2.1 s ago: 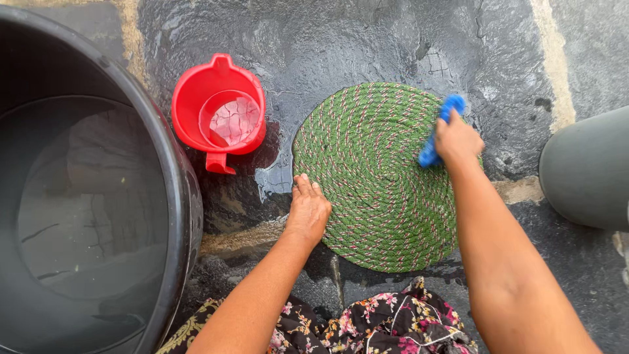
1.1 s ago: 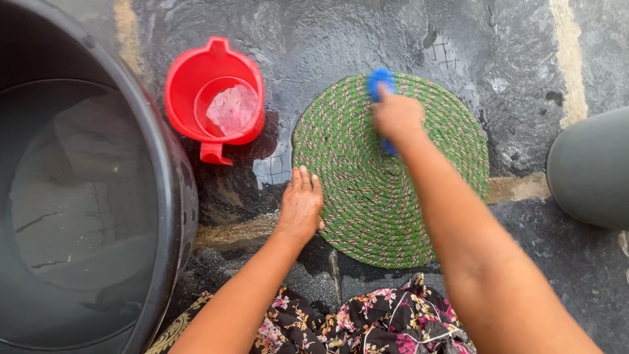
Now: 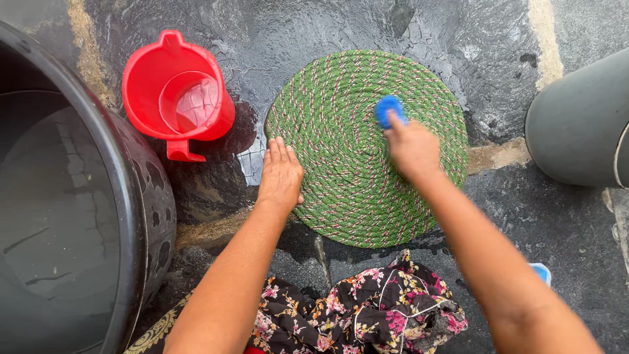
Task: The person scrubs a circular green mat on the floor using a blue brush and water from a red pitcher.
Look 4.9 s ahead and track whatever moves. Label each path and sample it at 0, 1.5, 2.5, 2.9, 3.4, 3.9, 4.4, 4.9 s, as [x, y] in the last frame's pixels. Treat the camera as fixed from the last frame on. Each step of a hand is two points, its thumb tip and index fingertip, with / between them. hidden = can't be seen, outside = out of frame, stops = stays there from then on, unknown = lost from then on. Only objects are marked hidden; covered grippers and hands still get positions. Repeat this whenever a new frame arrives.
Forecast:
blue mesh scrubber: [397, 130] [389, 219] [384, 216] [400, 100] [312, 216] [409, 153] [329, 206] [394, 179]
left hand: [298, 200]/[287, 145] [283, 187]/[279, 145] [278, 177]/[274, 148] [282, 189]/[276, 147] [283, 173]/[258, 138] [296, 203]/[278, 146] [289, 177]/[282, 149] [284, 178]/[280, 150]
right hand: [387, 136]/[392, 119] [385, 227]/[377, 206] [377, 223]/[373, 201] [385, 90]/[395, 76] [311, 224]/[299, 204] [396, 152]/[400, 134] [329, 214]/[324, 194] [386, 169]/[399, 153]

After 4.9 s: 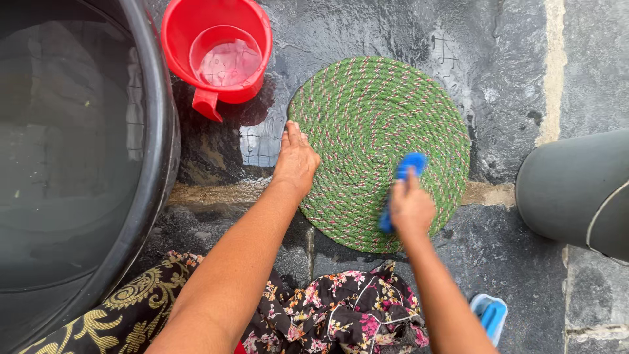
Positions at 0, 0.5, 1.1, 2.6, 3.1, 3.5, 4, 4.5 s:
blue mesh scrubber: [402, 192] [339, 193] [346, 199] [326, 136] [358, 235] [352, 115] [364, 230] [343, 103]
left hand: [301, 165]/[304, 137] [304, 168]/[307, 135] [368, 235]/[357, 181] [352, 169]/[343, 122] [358, 270]/[374, 226] [367, 153]/[370, 105] [361, 265]/[381, 222] [361, 138]/[357, 87]
right hand: [400, 180]/[413, 168] [405, 189]/[421, 168] [394, 205]/[424, 187] stops

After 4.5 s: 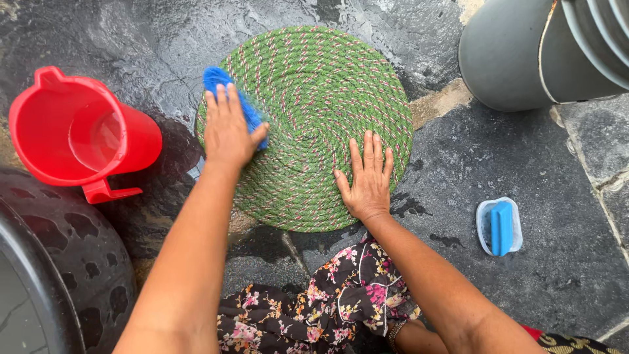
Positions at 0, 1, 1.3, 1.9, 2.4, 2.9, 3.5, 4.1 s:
blue mesh scrubber: [235, 108] [234, 114] [297, 174] [329, 197] [285, 208] [346, 102] [318, 83] [281, 79]
left hand: [270, 130]/[232, 88] [262, 138]/[230, 95] [316, 205]/[297, 160] [265, 210]/[234, 148] stops
right hand: [337, 172]/[355, 139] [338, 172]/[355, 139] [338, 170]/[355, 137] [340, 168]/[353, 136] [307, 226]/[279, 208] [347, 124]/[338, 97] [324, 96]/[312, 74] [287, 93]/[279, 76]

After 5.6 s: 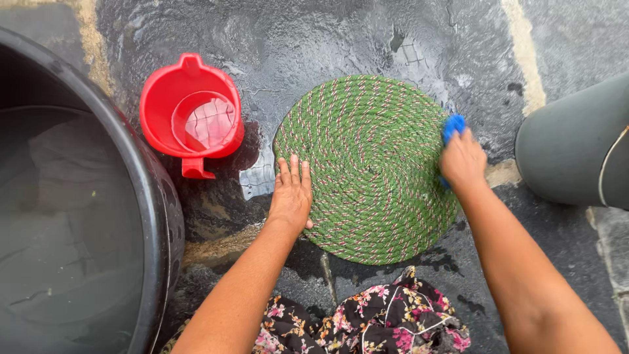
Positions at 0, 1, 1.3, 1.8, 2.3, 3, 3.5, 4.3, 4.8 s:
blue mesh scrubber: [451, 149] [286, 132] [406, 112] [422, 218] [426, 168] [400, 230] [401, 162] [383, 191] [372, 218]
left hand: [309, 226]/[304, 160] [309, 228]/[301, 164] [306, 225]/[302, 161] [308, 225]/[303, 161] [307, 224]/[302, 161] [305, 226]/[300, 163] [306, 223]/[302, 163] [302, 196]/[303, 163] [300, 210]/[300, 164]
right hand: [449, 147]/[452, 137] [304, 157]/[291, 124] [398, 121]/[409, 94] [412, 224]/[436, 199] [419, 170]/[437, 146] [396, 235]/[412, 207] [397, 163]/[410, 141] [382, 199]/[389, 172] [371, 230]/[376, 201]

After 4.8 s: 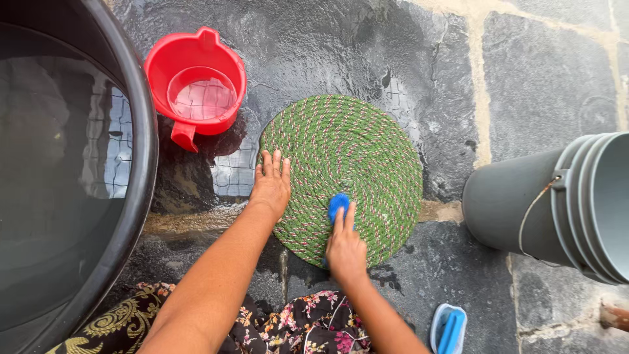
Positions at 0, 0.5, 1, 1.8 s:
blue mesh scrubber: [337, 224] [329, 194] [321, 233] [338, 232]
left hand: [275, 202]/[286, 159] [279, 189]/[286, 157] stops
right hand: [336, 234]/[346, 208] [327, 206]/[336, 181] [322, 240]/[327, 211] [336, 233]/[347, 211]

